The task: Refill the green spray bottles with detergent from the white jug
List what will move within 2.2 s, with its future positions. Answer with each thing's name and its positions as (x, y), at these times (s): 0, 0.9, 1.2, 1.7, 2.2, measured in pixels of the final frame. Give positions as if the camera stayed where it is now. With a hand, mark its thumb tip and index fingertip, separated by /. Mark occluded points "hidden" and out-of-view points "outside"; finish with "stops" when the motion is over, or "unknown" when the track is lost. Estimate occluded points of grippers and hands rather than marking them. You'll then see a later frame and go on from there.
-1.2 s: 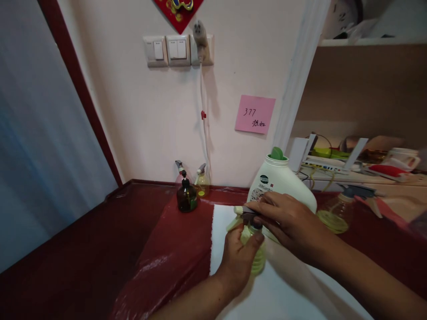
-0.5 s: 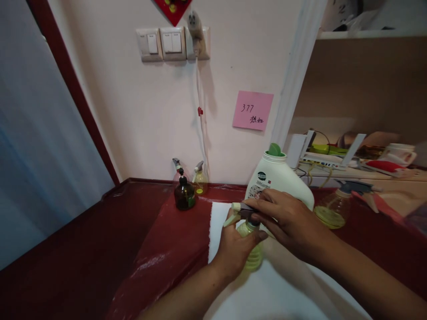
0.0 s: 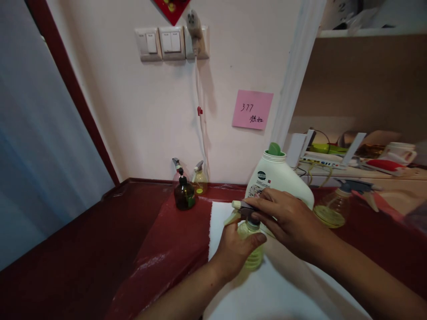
left hand: (265, 229)/(261, 214) (255, 220)/(260, 212) (264, 228)/(258, 211) (261, 226)/(258, 209) (258, 223)/(260, 212)

